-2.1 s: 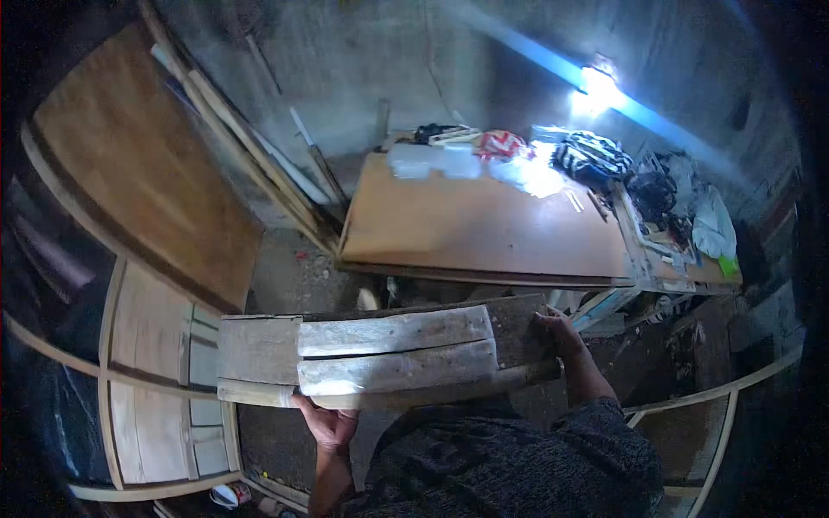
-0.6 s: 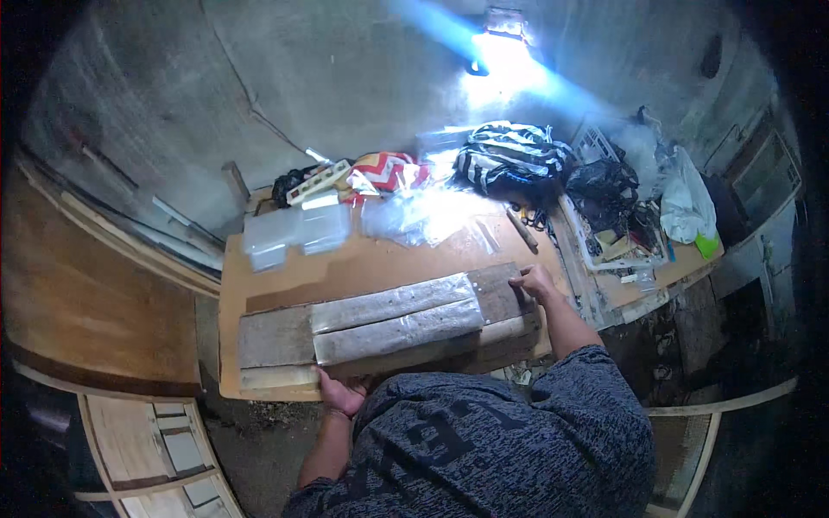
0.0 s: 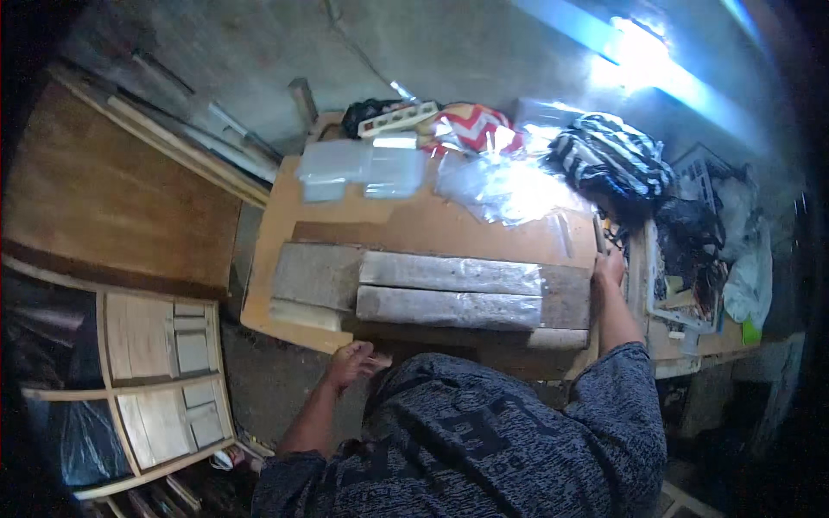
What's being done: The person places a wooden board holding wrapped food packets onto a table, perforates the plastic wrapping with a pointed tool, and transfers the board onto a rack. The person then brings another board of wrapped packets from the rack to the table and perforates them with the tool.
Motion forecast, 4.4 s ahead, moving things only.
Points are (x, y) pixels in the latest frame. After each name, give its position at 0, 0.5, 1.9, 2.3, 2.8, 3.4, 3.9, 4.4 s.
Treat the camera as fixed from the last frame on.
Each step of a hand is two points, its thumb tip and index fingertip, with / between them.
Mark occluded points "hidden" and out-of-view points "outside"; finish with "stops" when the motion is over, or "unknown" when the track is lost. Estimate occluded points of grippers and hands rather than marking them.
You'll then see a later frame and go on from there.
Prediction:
wooden perforating tool: (600, 238) (569, 252) (539, 324) (581, 316) (525, 292) (437, 283) (455, 279) (563, 303)
left hand: (361, 336)/(371, 336) (360, 323)/(332, 293) (370, 336)/(344, 307) (373, 337)/(347, 308) (371, 343)/(343, 313) (361, 347)/(330, 314) (366, 343)/(334, 310) (364, 334)/(334, 307)
right hand: (599, 250)/(606, 247) (563, 278)/(562, 264) (541, 347)/(547, 345) (581, 337)/(588, 338) (520, 320)/(537, 315) (416, 312)/(431, 303) (447, 297)/(461, 287) (574, 309)/(581, 307)

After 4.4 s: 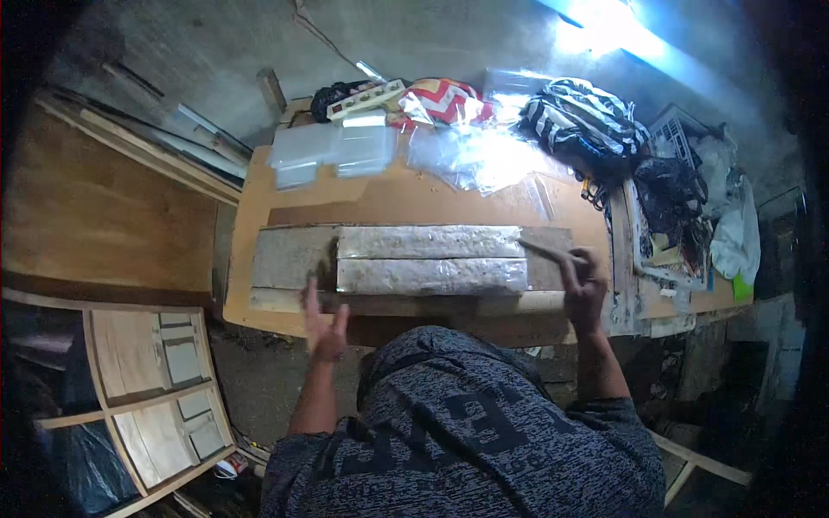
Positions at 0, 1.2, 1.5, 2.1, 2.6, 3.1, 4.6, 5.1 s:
plastic-wrapped food packet: (433, 276) (433, 276) (433, 276) (433, 276) (433, 276) (492, 272) (496, 245) (492, 246)
wooden perforating tool: (553, 255) (553, 254) (598, 231) (555, 166) (542, 179) stops
left hand: (344, 302)/(311, 275) (354, 268)/(309, 250) (356, 267)/(317, 248) (461, 260)/(454, 215) (472, 259)/(471, 210) (458, 268)/(467, 235) (479, 262)/(482, 209) (480, 259)/(481, 209)
right hand: (567, 252)/(574, 250) (561, 251)/(567, 248) (607, 227)/(611, 231) (575, 161)/(577, 158) (553, 220)/(554, 196) (557, 244)/(552, 233) (555, 245)/(582, 210) (489, 248)/(504, 206)

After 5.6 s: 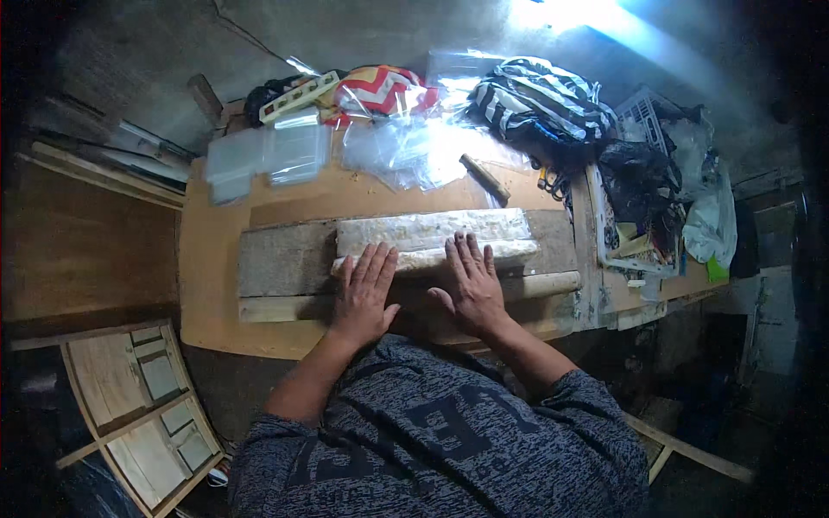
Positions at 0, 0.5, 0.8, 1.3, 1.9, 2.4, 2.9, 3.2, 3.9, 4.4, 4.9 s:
plastic-wrapped food packet: (434, 259) (440, 261) (442, 252) (437, 254) (437, 292) (429, 290) (428, 285) (426, 279) (437, 275) stops
left hand: (398, 303)/(393, 247) (409, 303)/(402, 246) (441, 292)/(447, 238) (372, 291)/(362, 244) (349, 301)/(343, 283) (376, 325)/(360, 276) (368, 312)/(365, 272) (355, 305)/(350, 263) (362, 281)/(343, 233) (375, 259)/(366, 214) (399, 265)/(397, 221)
right hand: (431, 286)/(447, 239) (491, 266)/(522, 230) (448, 278)/(466, 232) (503, 267)/(516, 232) (522, 278)/(523, 267) (453, 293)/(446, 269) (443, 292)/(436, 266) (498, 287)/(495, 255) (505, 250)/(524, 210) (497, 221)/(491, 210) (450, 246)/(449, 206)

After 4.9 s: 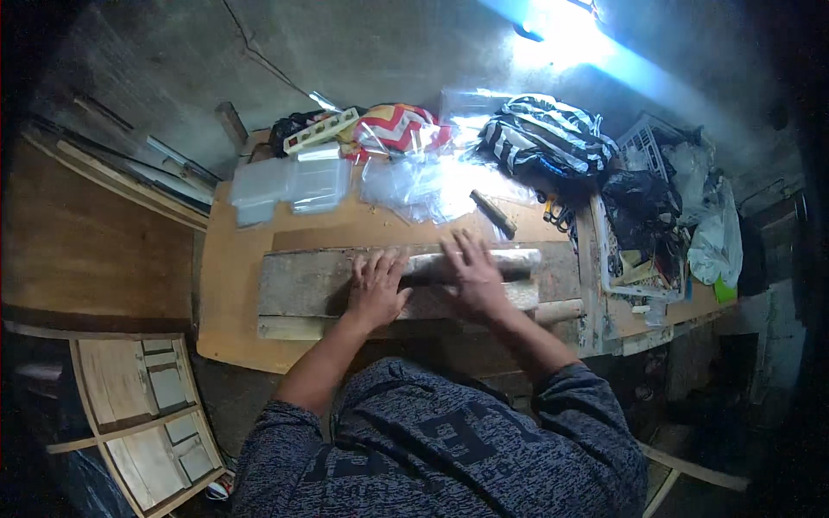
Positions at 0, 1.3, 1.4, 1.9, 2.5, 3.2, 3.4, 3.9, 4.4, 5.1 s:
left hand: (405, 289)/(404, 252) (442, 284)/(434, 239) (419, 284)/(405, 239) (402, 292)/(391, 246) (367, 279)/(367, 254) (400, 276)/(392, 240) (419, 276)/(415, 237) (404, 271)/(407, 237) (372, 275)/(380, 239) (373, 314)/(371, 274)
right hand: (449, 273)/(448, 238) (455, 273)/(475, 231) (478, 271)/(503, 232) (409, 288)/(427, 241) (515, 267)/(514, 250) (472, 271)/(481, 240) (454, 261)/(447, 236) (460, 254)/(454, 236) (505, 262)/(497, 236) (493, 298)/(491, 263)

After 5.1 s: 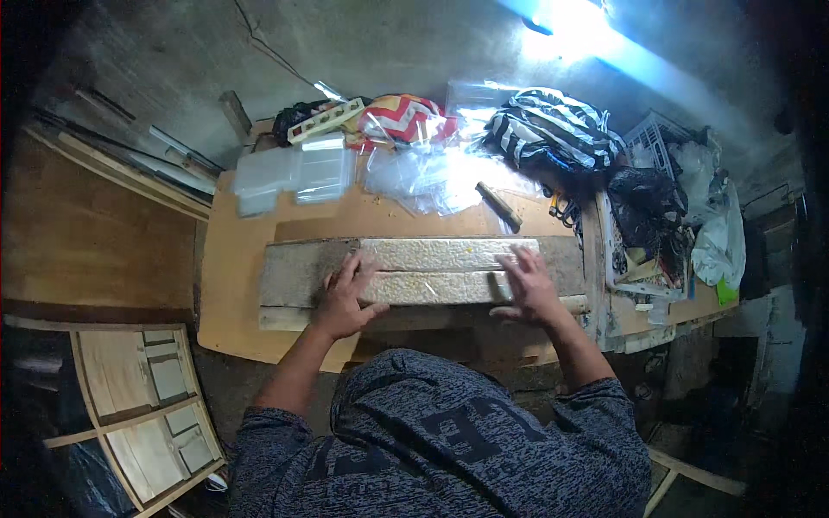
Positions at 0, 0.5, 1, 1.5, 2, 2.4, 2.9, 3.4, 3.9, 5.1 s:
wooden perforating tool: (499, 206) (499, 206) (499, 206) (499, 206) (499, 206) (499, 206) (499, 206) (499, 206) (496, 200) (546, 281)
left hand: (379, 303)/(378, 262) (387, 270)/(378, 233) (391, 267)/(388, 236) (310, 358)/(298, 331) (274, 373)/(267, 348) (270, 363)/(264, 333) (362, 339)/(341, 307) (421, 324)/(396, 293) (433, 247)/(417, 216) (428, 325)/(391, 301)
right hand: (501, 289)/(501, 253) (503, 265)/(517, 230) (493, 262)/(499, 233) (408, 311)/(416, 265) (418, 329)/(432, 287) (422, 312)/(433, 279) (526, 269)/(530, 257) (534, 217)/(541, 203) (525, 200)/(530, 194) (587, 303)/(598, 292)

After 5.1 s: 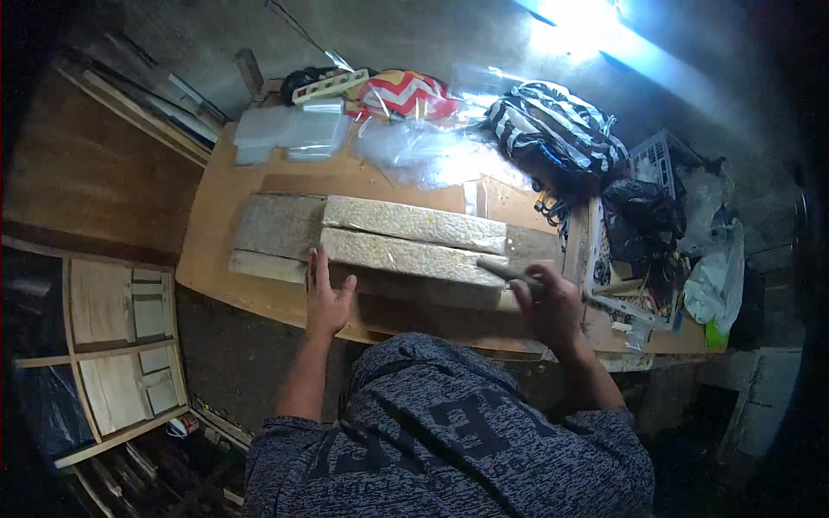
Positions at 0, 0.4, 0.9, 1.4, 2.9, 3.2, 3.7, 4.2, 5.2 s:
wooden perforating tool: (509, 273) (459, 259) (406, 242) (366, 232) (518, 252) (551, 244) (471, 228) (380, 203) (535, 278)
left hand: (353, 275)/(321, 244) (334, 278)/(302, 249) (315, 288)/(287, 261) (300, 300)/(275, 272) (341, 284)/(305, 251) unknown
right hand: (517, 280)/(533, 271) (449, 274)/(467, 260) (365, 262)/(380, 248) (291, 275)/(301, 255) (537, 248)/(545, 248) (557, 243)/(564, 242) (461, 233)/(475, 220) (336, 219)/(345, 198) (537, 277)/(544, 273)

